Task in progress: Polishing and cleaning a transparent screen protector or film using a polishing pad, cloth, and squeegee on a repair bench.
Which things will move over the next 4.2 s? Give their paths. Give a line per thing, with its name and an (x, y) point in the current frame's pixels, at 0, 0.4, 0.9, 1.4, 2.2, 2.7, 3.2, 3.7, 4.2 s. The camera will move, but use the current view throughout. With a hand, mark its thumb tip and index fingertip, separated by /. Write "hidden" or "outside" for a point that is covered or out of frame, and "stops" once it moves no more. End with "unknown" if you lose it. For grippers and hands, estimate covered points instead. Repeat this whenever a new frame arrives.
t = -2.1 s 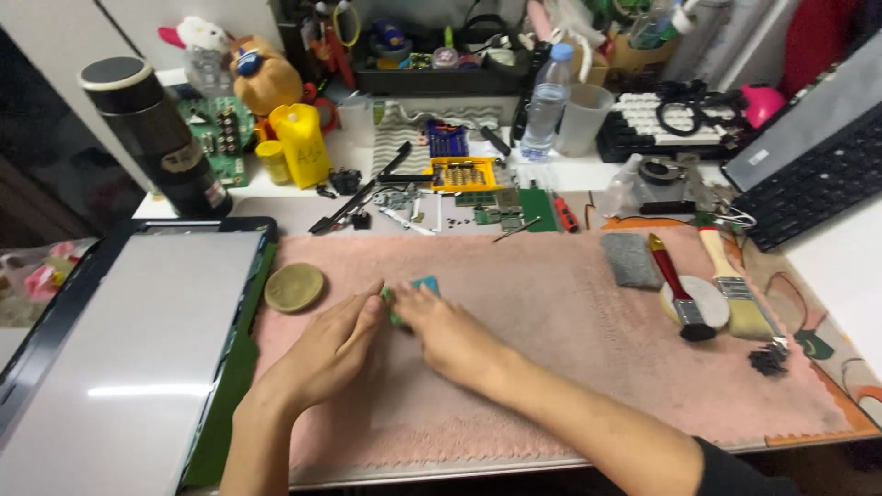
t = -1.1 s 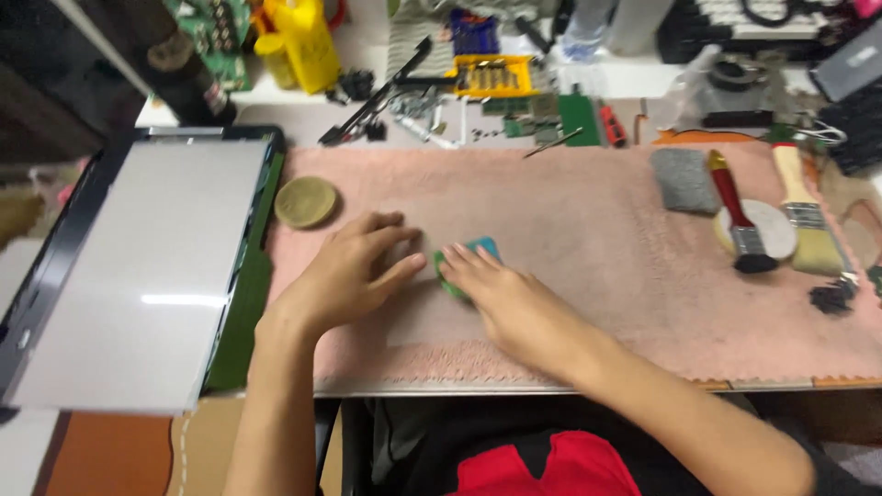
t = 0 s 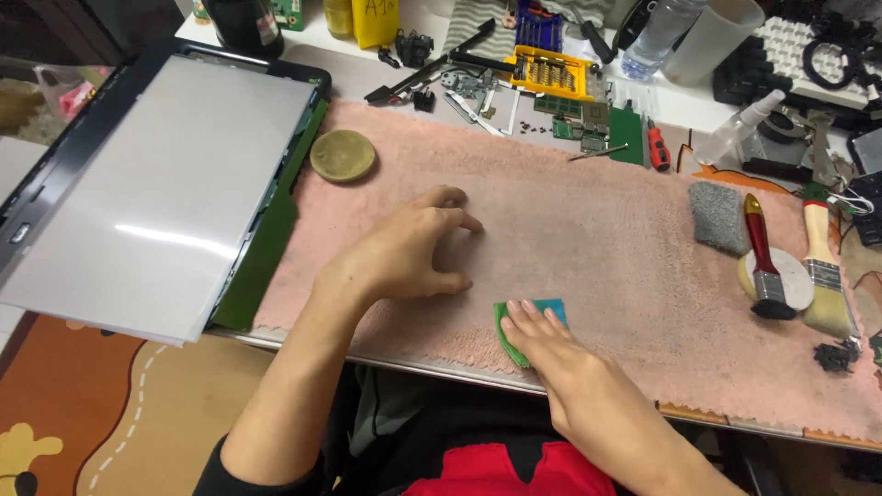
green and blue cleaning cloth: (529, 328) (534, 200) (553, 319) (546, 195) (564, 206) (578, 304) (581, 199) (617, 336) (605, 209)
left hand: (462, 289)/(477, 232) (514, 315)/(499, 223) (508, 317)/(500, 222) (495, 318)/(493, 222) (489, 323)/(510, 228) (541, 317)/(541, 231) (542, 321)/(551, 241) (558, 330)/(550, 246) (554, 329)/(549, 247)
right hand: (551, 371)/(498, 323) (539, 223)/(511, 189) (570, 365)/(525, 310) (548, 217)/(521, 180) (577, 234)/(539, 191) (593, 350)/(553, 292) (588, 224)/(556, 188) (633, 383)/(589, 326) (606, 236)/(579, 197)

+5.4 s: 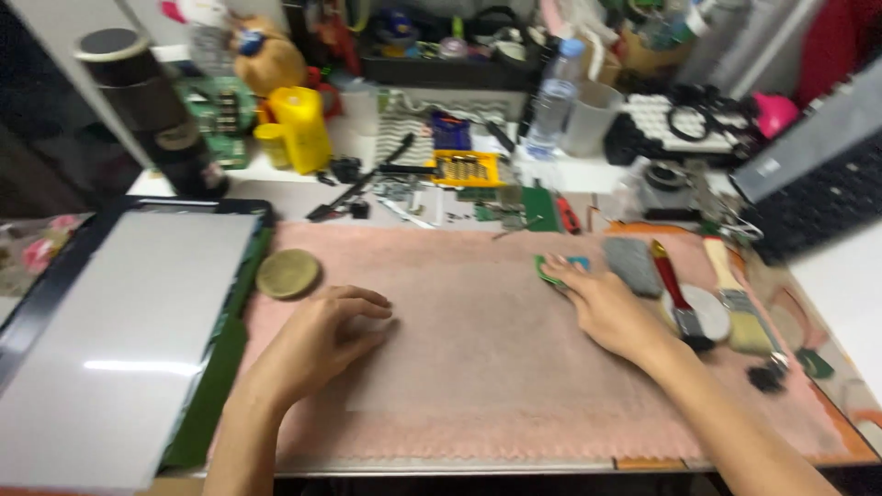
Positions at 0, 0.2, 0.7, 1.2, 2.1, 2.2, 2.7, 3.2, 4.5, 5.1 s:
green and blue cleaning cloth: (561, 270) (544, 272) (392, 285) (448, 294) (375, 308) (366, 319) (571, 293) (386, 324) (414, 320) (479, 324)
transparent screen film: (489, 338) (477, 341) (458, 341) (471, 337) (468, 335) (474, 335) (469, 341) (484, 335) (482, 339) (490, 340)
left hand: (386, 336)/(393, 321) (384, 351)/(383, 296) (379, 354)/(352, 244) (369, 351)/(361, 257) (373, 381)/(354, 258) (374, 382)/(356, 260) (374, 387)/(358, 271) (374, 387)/(367, 270) (391, 391)/(380, 291) (384, 415)/(381, 302)
right hand: (568, 288)/(540, 265) (550, 290)/(522, 268) (406, 302)/(373, 288) (488, 316)/(431, 301) (398, 332)/(356, 315) (389, 340)/(338, 321) (589, 312)/(559, 290) (401, 349)/(357, 335) (446, 362)/(384, 327) (503, 357)/(450, 331)

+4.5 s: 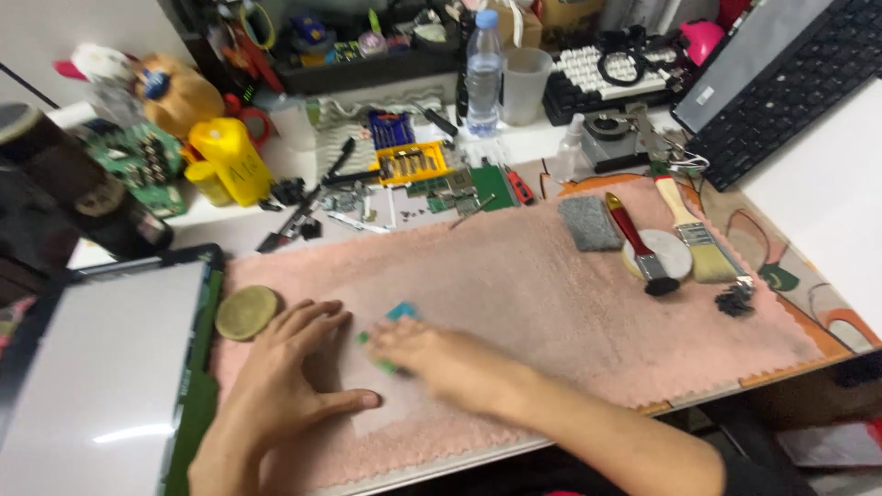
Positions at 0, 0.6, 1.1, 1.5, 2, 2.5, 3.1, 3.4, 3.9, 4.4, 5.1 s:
green and blue cleaning cloth: (387, 333) (453, 320) (450, 325) (523, 309) (415, 358) (520, 321) (504, 335) (579, 300) (339, 263) (316, 261) (316, 261)
transparent screen film: (462, 333) (468, 334) (471, 329) (472, 333) (463, 332) (472, 331) (457, 334) (467, 337) (464, 344) (453, 322) (479, 296)
left hand: (382, 407)/(350, 310) (378, 434)/(353, 322) (370, 422)/(350, 317) (356, 351)/(357, 328) (346, 349)/(350, 320) (355, 350)/(357, 324) (345, 352)/(347, 321) (351, 346)/(355, 332) (390, 371)/(345, 328) (364, 360)/(319, 308) (316, 341)/(322, 324)
right hand: (432, 365)/(361, 346) (486, 346)/(428, 333) (499, 363)/(424, 339) (560, 342)/(492, 311) (461, 400)/(387, 371) (552, 354)/(494, 321) (567, 375)/(485, 349) (597, 321)/(561, 300) (338, 239)/(334, 248) (403, 220)/(396, 208) (643, 213)/(620, 191)

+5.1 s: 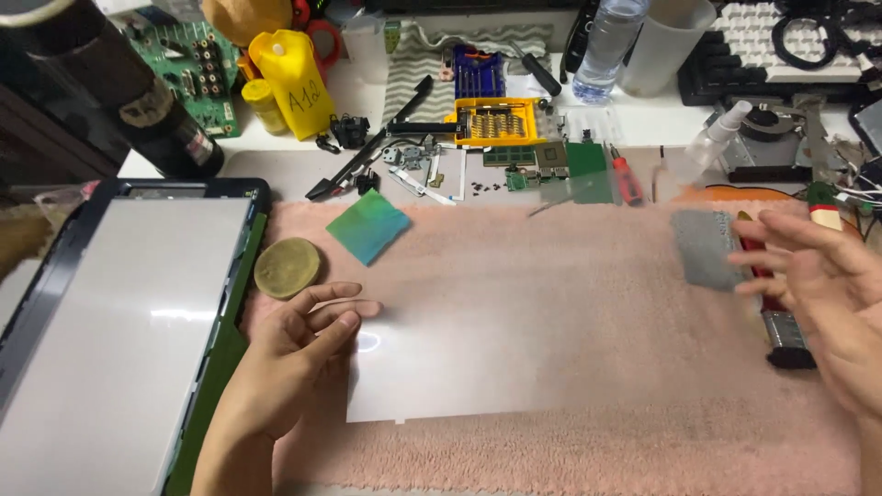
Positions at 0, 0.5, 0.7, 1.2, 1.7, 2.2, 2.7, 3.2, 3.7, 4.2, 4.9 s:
round white polishing pad: (787, 313) (787, 313) (787, 313) (788, 307) (726, 254) (410, 292) (402, 281) (403, 290) (400, 294) (427, 317) (384, 385)
transparent screen film: (544, 310) (548, 348) (505, 352) (472, 347) (524, 344) (502, 337) (494, 324) (514, 332) (521, 331) (528, 335) (514, 339)
left hand: (351, 315)/(359, 295) (358, 327)/(367, 301) (352, 329)/(358, 302) (344, 332)/(341, 303) (380, 324)/(372, 311) (394, 353)/(364, 261) (395, 353)/(357, 254) (394, 355)/(363, 243) (392, 352)/(360, 244) (390, 354)/(381, 257) (359, 303)/(392, 281)
right hand: (794, 259)/(765, 220) (768, 279)/(749, 243) (881, 292)/(841, 258) (786, 355)/(752, 276) (731, 314)/(694, 233) (403, 326)/(376, 274) (410, 315)/(383, 289) (405, 320)/(377, 301) (383, 328)/(373, 312) (415, 346)/(401, 326) (379, 414)/(353, 395)

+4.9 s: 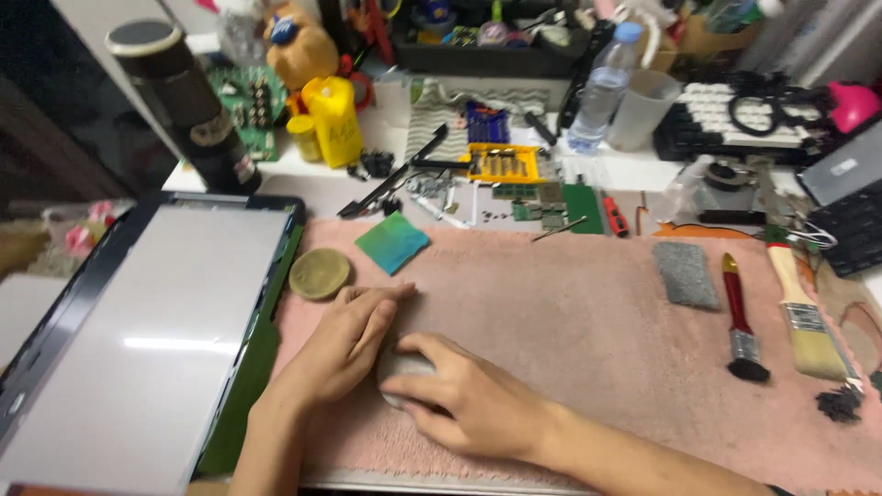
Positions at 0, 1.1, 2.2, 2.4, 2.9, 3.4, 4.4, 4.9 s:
round white polishing pad: (409, 379) (442, 288) (496, 303) (469, 355) (488, 395) (501, 396) (506, 301) (488, 295)
left hand: (389, 305)/(415, 292) (423, 397)/(406, 276) (437, 394)/(441, 316) (427, 360)/(437, 307) (432, 332)/(445, 309) (452, 339)/(448, 318) (481, 391)/(462, 312) (472, 396)/(458, 322)
right hand: (404, 405)/(382, 387) (439, 307)/(419, 288) (494, 329)/(471, 299) (475, 386)/(439, 358) (502, 431)/(463, 401) (511, 435)/(474, 399) (497, 321)/(478, 299) (481, 317)/(459, 299)

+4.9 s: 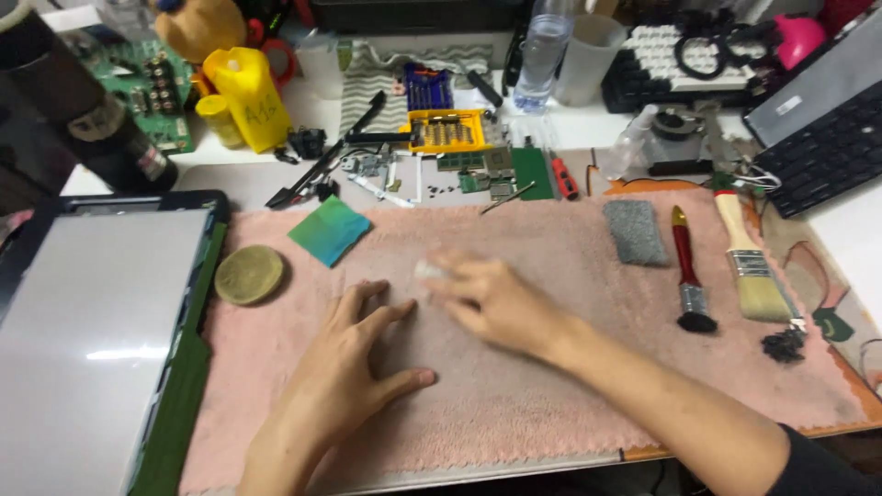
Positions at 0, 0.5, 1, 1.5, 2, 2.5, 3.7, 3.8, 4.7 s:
round white polishing pad: (440, 276) (467, 299) (497, 347) (543, 329) (521, 259) (575, 254) (572, 246) (564, 247) (572, 271)
left hand: (431, 381)/(411, 307) (430, 377)/(412, 306) (421, 381)/(419, 313) (456, 386)/(438, 345) (477, 379)/(451, 310) (451, 364)/(426, 318) (354, 356)/(361, 332) (356, 351)/(357, 317) (347, 355)/(322, 268)
right hand: (433, 300)/(410, 283) (468, 325)/(437, 304) (504, 382)/(470, 367) (565, 355)/(514, 332) (515, 275)/(494, 260) (571, 273)/(559, 251) (568, 268)/(555, 243) (560, 269)/(545, 246) (570, 294)/(550, 269)

